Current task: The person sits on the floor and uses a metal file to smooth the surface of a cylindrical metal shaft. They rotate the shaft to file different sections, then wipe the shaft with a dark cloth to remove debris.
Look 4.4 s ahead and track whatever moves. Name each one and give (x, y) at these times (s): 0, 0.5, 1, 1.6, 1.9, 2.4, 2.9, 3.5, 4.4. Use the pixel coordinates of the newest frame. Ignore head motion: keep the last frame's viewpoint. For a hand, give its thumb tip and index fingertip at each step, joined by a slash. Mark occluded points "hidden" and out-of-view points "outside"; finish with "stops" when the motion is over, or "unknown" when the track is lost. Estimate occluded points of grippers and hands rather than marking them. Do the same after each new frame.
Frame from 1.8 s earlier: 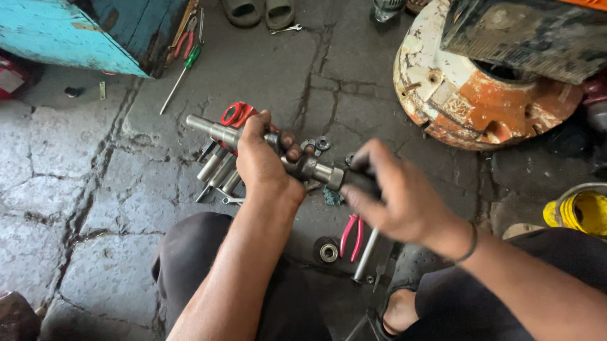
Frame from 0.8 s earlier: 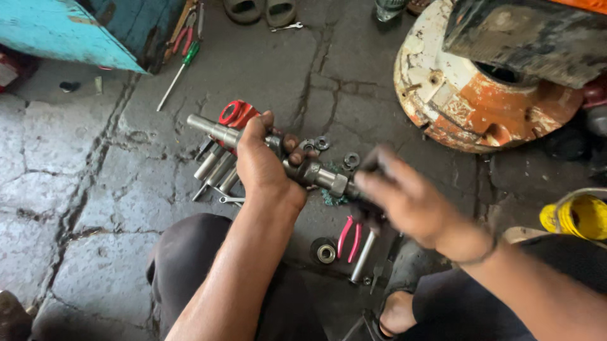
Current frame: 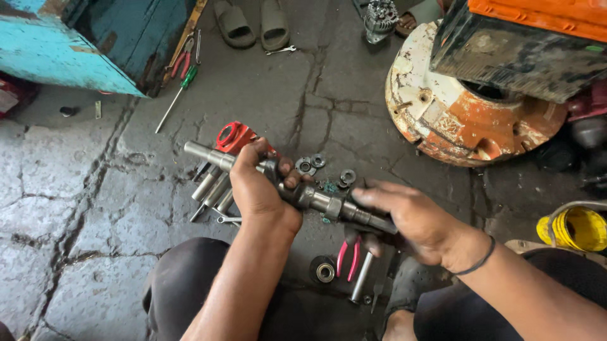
steel crankshaft: (289, 188) (278, 186) (279, 185) (279, 186) (277, 185) (281, 182) (277, 182) (283, 178) (276, 180)
dark abrasive cloth: (370, 220) (367, 215) (369, 217) (365, 220) (365, 217) (370, 210) (357, 211) (356, 211) (343, 215)
left hand: (260, 139)/(267, 152) (256, 141)/(260, 153) (253, 141)/(259, 154) (248, 140)/(255, 151) (247, 140)/(253, 152) (250, 138)/(259, 150) (251, 138)/(258, 150) (270, 135)/(275, 152) (262, 144)/(270, 157)
right hand: (361, 195)/(345, 210) (361, 205)/(363, 200) (352, 222)/(370, 208) (352, 227)/(362, 210) (350, 224)/(362, 208) (371, 182)/(351, 194) (342, 208)/(337, 210) (342, 207)/(336, 199) (334, 211)/(341, 199)

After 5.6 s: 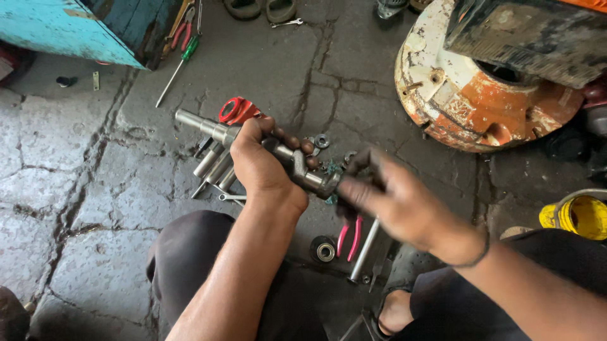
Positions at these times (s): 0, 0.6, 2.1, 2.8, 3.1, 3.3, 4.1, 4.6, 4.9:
steel crankshaft: (282, 157) (281, 157) (277, 159) (262, 156) (264, 156) (266, 158) (272, 156) (275, 155) (278, 157)
dark abrasive cloth: (355, 194) (354, 194) (368, 194) (382, 199) (370, 191) (368, 205) (355, 193) (350, 192) (357, 196)
left hand: (267, 118)/(274, 129) (268, 121)/(274, 133) (260, 121)/(273, 132) (238, 115)/(249, 127) (240, 116)/(252, 129) (242, 119)/(253, 130) (251, 117)/(262, 127) (259, 117)/(271, 128) (262, 121)/(273, 130)
right hand: (341, 183)/(345, 178) (343, 187)/(346, 183) (352, 185)/(366, 176) (371, 177)/(362, 187) (366, 180)/(371, 183) (352, 203)/(365, 195) (345, 184)/(350, 176) (352, 177)/(352, 175) (343, 183)/(337, 186)

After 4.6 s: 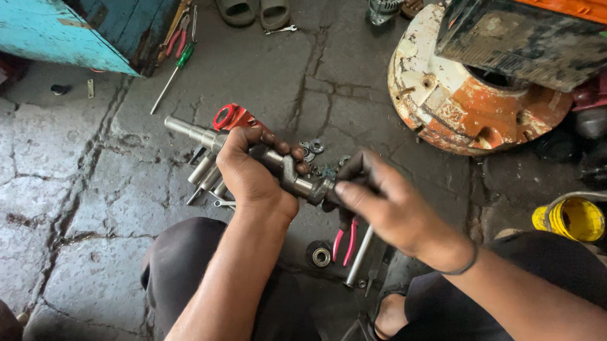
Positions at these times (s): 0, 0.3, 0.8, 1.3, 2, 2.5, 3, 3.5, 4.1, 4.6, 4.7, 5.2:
steel crankshaft: (270, 165) (273, 167) (274, 166) (276, 166) (282, 152) (270, 152) (286, 162) (279, 161) (303, 158) (283, 168) (278, 165) (271, 160)
dark abrasive cloth: (345, 200) (352, 203) (354, 205) (351, 199) (339, 193) (340, 200) (352, 191) (355, 199) (422, 149) (393, 176) (375, 198) (339, 214)
left hand: (254, 128)/(266, 139) (257, 131)/(268, 140) (258, 131)/(267, 140) (261, 133)/(269, 141) (267, 120)/(279, 134) (253, 131)/(273, 148) (256, 130)/(268, 140) (260, 142)/(277, 149) (296, 147)/(315, 141) (244, 120)/(267, 128) (231, 117)/(257, 128) (231, 113)/(259, 125)
right hand: (347, 185)/(347, 183) (338, 191)/(332, 194) (357, 185)/(341, 190) (337, 199)/(338, 190) (330, 203)/(344, 176) (329, 205)/(329, 197) (340, 205)/(353, 191) (342, 210)/(354, 197) (403, 155)/(410, 135) (399, 140)/(373, 156) (376, 160)/(349, 184) (324, 195)/(304, 204)

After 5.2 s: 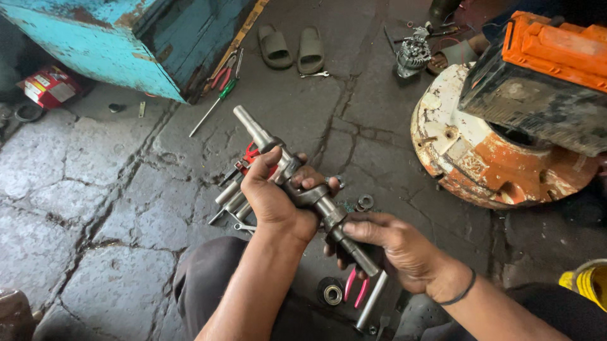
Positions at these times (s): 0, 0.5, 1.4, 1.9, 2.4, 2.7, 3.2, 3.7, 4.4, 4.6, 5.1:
steel crankshaft: (303, 191) (291, 186) (287, 187) (287, 186) (283, 180) (282, 180) (285, 178) (287, 176) (288, 175) (288, 175) (285, 170)
dark abrasive cloth: (361, 248) (354, 228) (360, 221) (357, 232) (350, 215) (346, 215) (349, 217) (354, 213) stops
left hand: (274, 147)/(296, 159) (272, 152)/(281, 162) (261, 157)/(275, 165) (267, 157)/(277, 165) (266, 153)/(274, 160) (264, 153)/(271, 162) (270, 155)/(276, 154) (274, 155)/(279, 156) (276, 153)/(277, 153) (272, 151)/(277, 154) (285, 141)/(290, 154)
right hand: (348, 229)/(329, 234) (343, 229)/(353, 210) (363, 200)/(339, 192) (353, 211)/(344, 210) (343, 224)/(347, 205) (337, 224)/(348, 203) (332, 221)/(341, 204) (342, 212)/(347, 207) (340, 218)/(341, 205) (338, 214)/(350, 195) (347, 223)/(354, 206)

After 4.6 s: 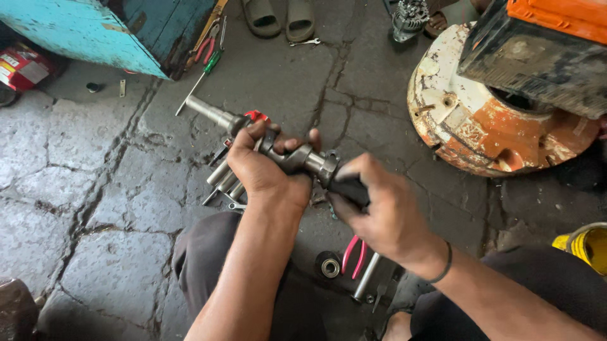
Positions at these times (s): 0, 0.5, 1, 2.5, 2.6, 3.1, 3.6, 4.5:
left hand: (258, 125)/(263, 128) (271, 113)/(278, 128) (271, 117)/(284, 132) (262, 123)/(275, 138) stops
right hand: (332, 190)/(345, 169) (342, 200)/(349, 181) (340, 197)/(335, 196) (347, 193)/(350, 188) (339, 201)/(353, 184) (349, 181)/(350, 187) (340, 194)/(354, 181) (337, 196)/(349, 187)

